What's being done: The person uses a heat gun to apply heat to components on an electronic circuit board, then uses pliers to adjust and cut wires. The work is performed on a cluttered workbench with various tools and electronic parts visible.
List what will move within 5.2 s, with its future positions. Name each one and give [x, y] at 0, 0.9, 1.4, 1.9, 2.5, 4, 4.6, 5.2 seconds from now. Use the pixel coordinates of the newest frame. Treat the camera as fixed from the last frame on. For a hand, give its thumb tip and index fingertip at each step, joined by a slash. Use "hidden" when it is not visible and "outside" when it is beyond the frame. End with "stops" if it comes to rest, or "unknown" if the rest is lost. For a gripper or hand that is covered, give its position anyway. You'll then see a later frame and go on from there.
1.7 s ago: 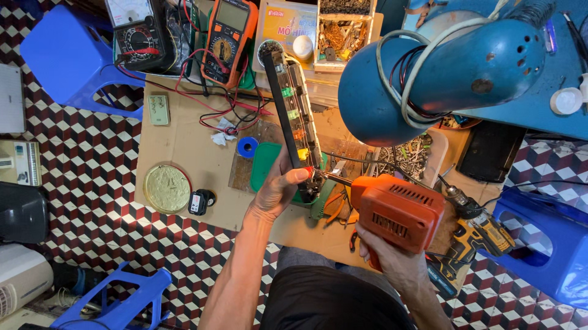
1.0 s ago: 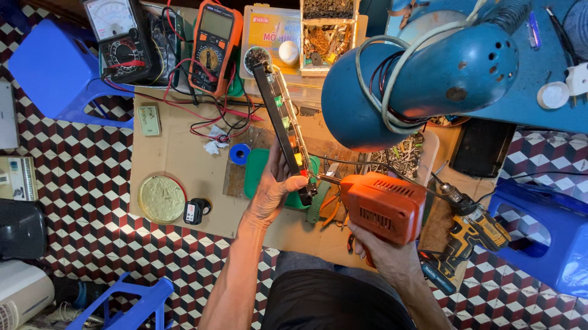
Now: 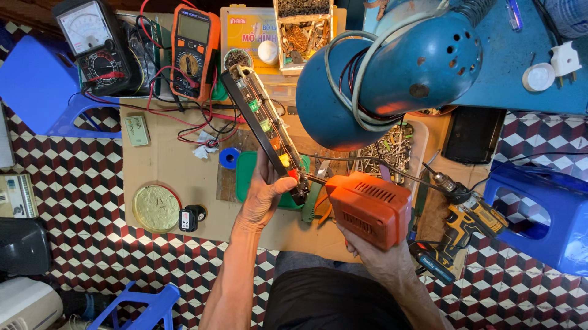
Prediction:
orange soldering gun: [368, 211] [368, 214] [372, 219] [379, 215] [380, 210] [382, 209] stops
opened black power strip with colored switches: [265, 130] [265, 133] [262, 133] [260, 136] [277, 140] [294, 151] [295, 150] [290, 155]
left hand: [294, 183]/[279, 136] [293, 183]/[281, 136] [286, 179]/[285, 145] [281, 181]/[283, 145] [271, 177]/[292, 175] [258, 173]/[298, 161] [260, 178]/[295, 167] [253, 179]/[310, 158]
right hand: [342, 231]/[346, 214] [342, 233]/[344, 217] [344, 239]/[348, 214] [350, 237]/[356, 211] [345, 230]/[344, 225] [346, 233]/[345, 231] stops

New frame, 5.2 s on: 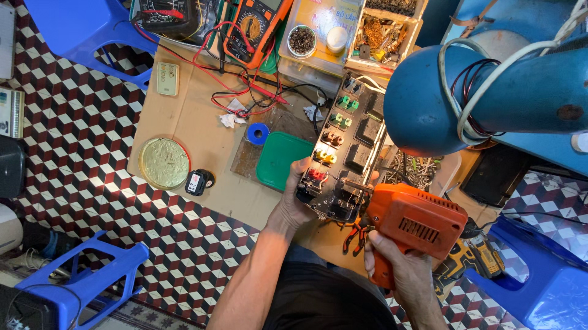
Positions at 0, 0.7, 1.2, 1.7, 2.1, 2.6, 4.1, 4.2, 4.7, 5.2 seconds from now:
orange soldering gun: [416, 220] [418, 218] [418, 217] [421, 232] [417, 231] [412, 224] [429, 226] [431, 228] [413, 224] [409, 220]
opened black power strip with colored switches: [345, 146] [346, 147] [345, 142] [331, 128] [330, 126] [330, 126] [316, 131] [312, 131] [318, 131] [326, 133]
left hand: [306, 157]/[359, 155] [306, 155]/[327, 164] [313, 166]/[336, 172] [327, 187]/[323, 130] [338, 186]/[312, 122] [338, 186]/[312, 121] [320, 181]/[318, 135] [315, 179]/[316, 137] [314, 178]/[318, 140] [316, 168]/[321, 146]
right hand: [374, 234]/[370, 237] [378, 233]/[374, 234] [380, 232]/[376, 230] [377, 242]/[376, 239] [379, 243]/[377, 238] [375, 237]/[374, 231] [390, 235]/[383, 237] [391, 234]/[384, 236] [375, 236]/[372, 237] [371, 231]/[368, 230]

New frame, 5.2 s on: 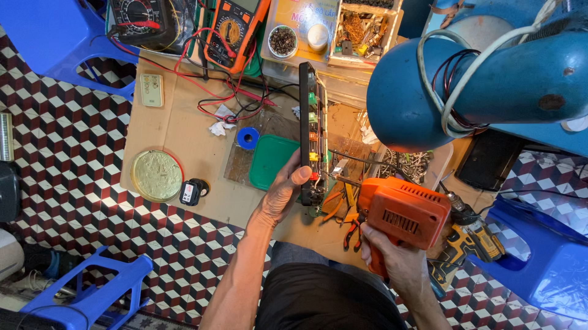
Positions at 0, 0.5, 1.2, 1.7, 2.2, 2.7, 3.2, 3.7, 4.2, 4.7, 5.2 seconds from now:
orange soldering gun: [403, 214] [404, 216] [404, 216] [402, 215] [416, 219] [429, 246] [420, 285] [417, 279] [439, 227] [448, 169] [444, 171]
opened black power strip with colored switches: [313, 134] [316, 133] [315, 134] [314, 136] [301, 135] [275, 141] [270, 143] [285, 151] stops
left hand: [306, 171]/[311, 146] [306, 170]/[315, 148] [304, 169]/[318, 149] [301, 167]/[321, 151] [279, 161]/[302, 160] [275, 171]/[279, 152] [285, 170]/[285, 172] [279, 163]/[278, 165] [237, 144]/[239, 144] [280, 166]/[281, 160] [296, 174]/[297, 169]
right hand: [367, 228]/[363, 228] [368, 230]/[366, 231] [369, 232]/[367, 231] [366, 230]/[364, 232] [381, 231]/[374, 228] [394, 244]/[392, 237] [389, 270]/[413, 255] [404, 275]/[435, 286] [423, 240]/[462, 243] [434, 189]/[468, 180] [325, 195]/[333, 186]

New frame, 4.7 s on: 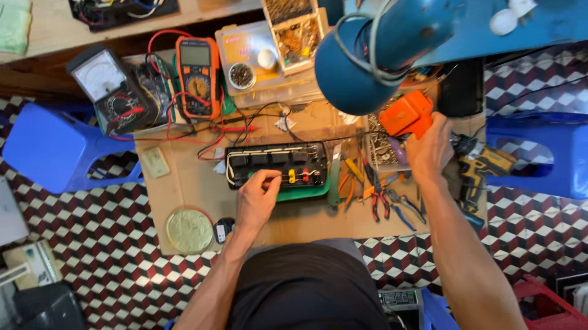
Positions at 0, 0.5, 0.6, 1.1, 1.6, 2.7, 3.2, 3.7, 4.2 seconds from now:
left hand: [277, 178]/[276, 173] [294, 179]/[293, 174] [294, 181]/[293, 175] [296, 184]/[294, 174] [296, 187]/[293, 175] [303, 193]/[301, 177] [316, 175]/[316, 165] [316, 179]/[316, 167] [281, 187]/[280, 177]
right hand: [412, 135]/[433, 115] [326, 184]/[329, 174] [318, 188]/[322, 175] [319, 186]/[322, 172] [319, 184]/[321, 169] [318, 184]/[321, 169] [321, 182]/[329, 171] [319, 181]/[328, 171] [320, 182]/[322, 169]

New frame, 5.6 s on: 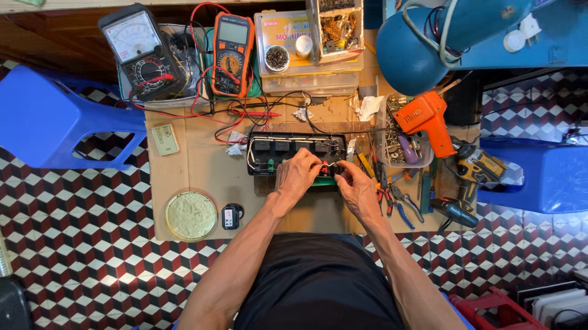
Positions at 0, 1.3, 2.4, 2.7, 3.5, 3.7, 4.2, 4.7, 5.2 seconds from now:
left hand: [320, 165]/[317, 164] [318, 178]/[311, 171] [309, 154]/[303, 147] [310, 146]/[308, 142] [316, 139]/[313, 138] [316, 139]/[314, 138] [310, 146]/[309, 139] [311, 144]/[309, 140] [311, 143]/[307, 134]
right hand: [337, 176]/[340, 163] [384, 213]/[382, 200] [374, 194]/[371, 185] [374, 193]/[372, 184] [350, 176]/[349, 169] [345, 158]/[345, 152] [333, 151]/[334, 142] [331, 146]/[332, 143] [319, 146]/[324, 142]

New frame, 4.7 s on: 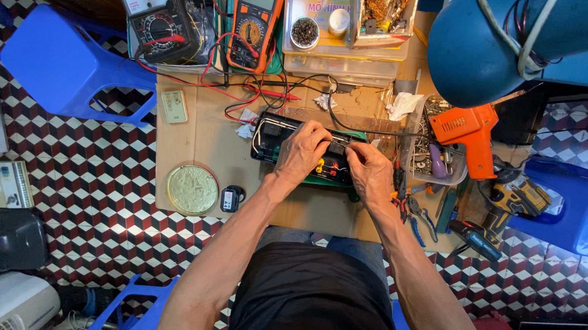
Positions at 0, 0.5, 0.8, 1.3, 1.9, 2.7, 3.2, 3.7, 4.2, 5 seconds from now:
left hand: [327, 142]/[326, 137] [327, 142]/[325, 132] [326, 142]/[324, 135] [330, 138]/[329, 133] [332, 138]/[332, 131] [321, 191]/[320, 178] [325, 180]/[323, 175] [323, 181]/[320, 173] [331, 175]/[329, 173] [302, 164]/[303, 158]
right hand: [350, 149]/[352, 145] [335, 147]/[342, 143] [335, 142]/[342, 142] [364, 146]/[366, 142] [362, 154]/[363, 148] [357, 191]/[359, 182] [350, 199]/[352, 192] [347, 200]/[347, 194] [350, 194]/[363, 175] [359, 186]/[375, 164]

